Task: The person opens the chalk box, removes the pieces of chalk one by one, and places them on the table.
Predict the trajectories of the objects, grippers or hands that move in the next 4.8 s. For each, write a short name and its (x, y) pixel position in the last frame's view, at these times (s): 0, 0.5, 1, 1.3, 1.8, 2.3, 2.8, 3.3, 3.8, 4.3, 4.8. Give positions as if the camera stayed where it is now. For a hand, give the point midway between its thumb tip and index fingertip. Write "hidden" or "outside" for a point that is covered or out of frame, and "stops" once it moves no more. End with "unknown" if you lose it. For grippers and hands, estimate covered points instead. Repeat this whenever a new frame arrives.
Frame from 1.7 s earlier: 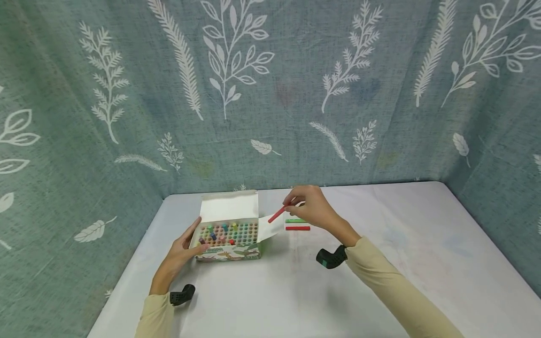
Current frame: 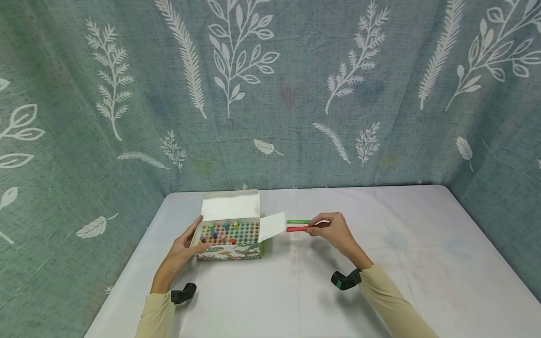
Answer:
right hand: (297, 227) (296, 232) (296, 236) (298, 235) (298, 236) (296, 228) (284, 218) (266, 216) (248, 219) (236, 226) (230, 225)

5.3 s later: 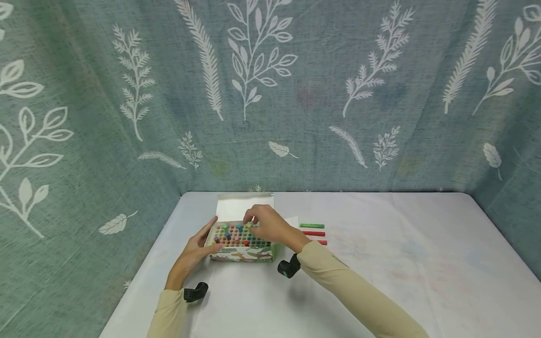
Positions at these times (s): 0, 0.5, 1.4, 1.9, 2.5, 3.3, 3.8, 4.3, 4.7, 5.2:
yellow chalk stick: (249, 225) (248, 226) (249, 227) (249, 226) (251, 221) (262, 208) (278, 209) (295, 213) (306, 216) (315, 224)
right hand: (237, 226) (235, 228) (238, 228) (237, 224) (237, 215) (252, 204) (272, 204) (291, 208) (303, 211) (314, 221)

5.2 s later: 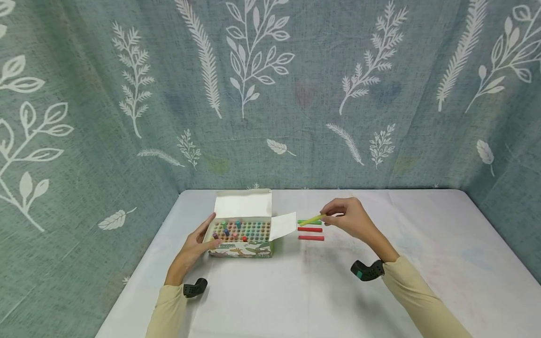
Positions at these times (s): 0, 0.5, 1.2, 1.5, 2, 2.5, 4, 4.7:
yellow chalk stick: (312, 220) (314, 226) (313, 237) (312, 241) (311, 245) stops
right hand: (311, 216) (313, 223) (309, 234) (310, 238) (309, 242) (310, 245) (302, 227) (271, 221)

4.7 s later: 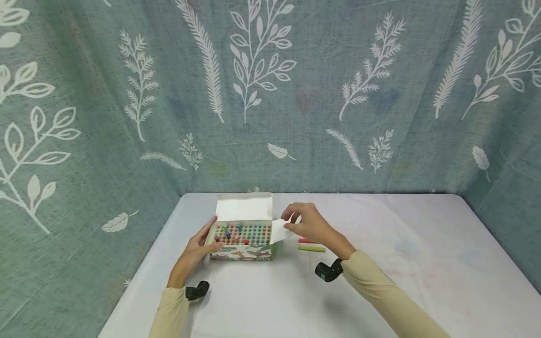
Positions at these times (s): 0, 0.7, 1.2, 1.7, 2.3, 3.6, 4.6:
red chalk stick: (246, 242) (246, 242) (246, 242) (245, 240) (246, 239) (246, 238) (248, 229)
right hand: (273, 224) (246, 230) (233, 242) (231, 245) (232, 244) (229, 235) (237, 223)

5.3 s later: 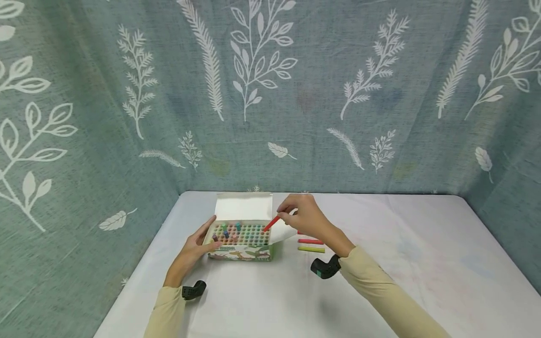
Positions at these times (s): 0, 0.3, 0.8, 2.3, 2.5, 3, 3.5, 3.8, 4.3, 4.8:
red chalk stick: (272, 223) (283, 223) (296, 229) (312, 253) stops
right hand: (268, 214) (279, 215) (294, 224) (311, 252) (311, 255) (310, 257) (309, 256) (306, 250) (297, 239) (278, 228)

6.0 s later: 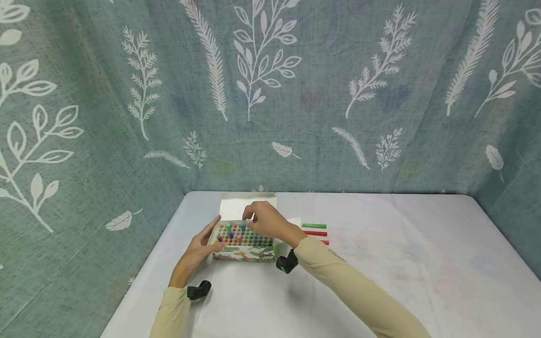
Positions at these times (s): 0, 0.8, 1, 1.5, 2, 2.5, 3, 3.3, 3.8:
teal chalk stick: (243, 228) (241, 229) (241, 228) (243, 226) (245, 218) (262, 205) (281, 201) (293, 202) (309, 205)
right hand: (236, 222) (228, 231) (228, 232) (231, 222) (232, 211) (253, 202) (275, 199) (288, 200) (306, 202)

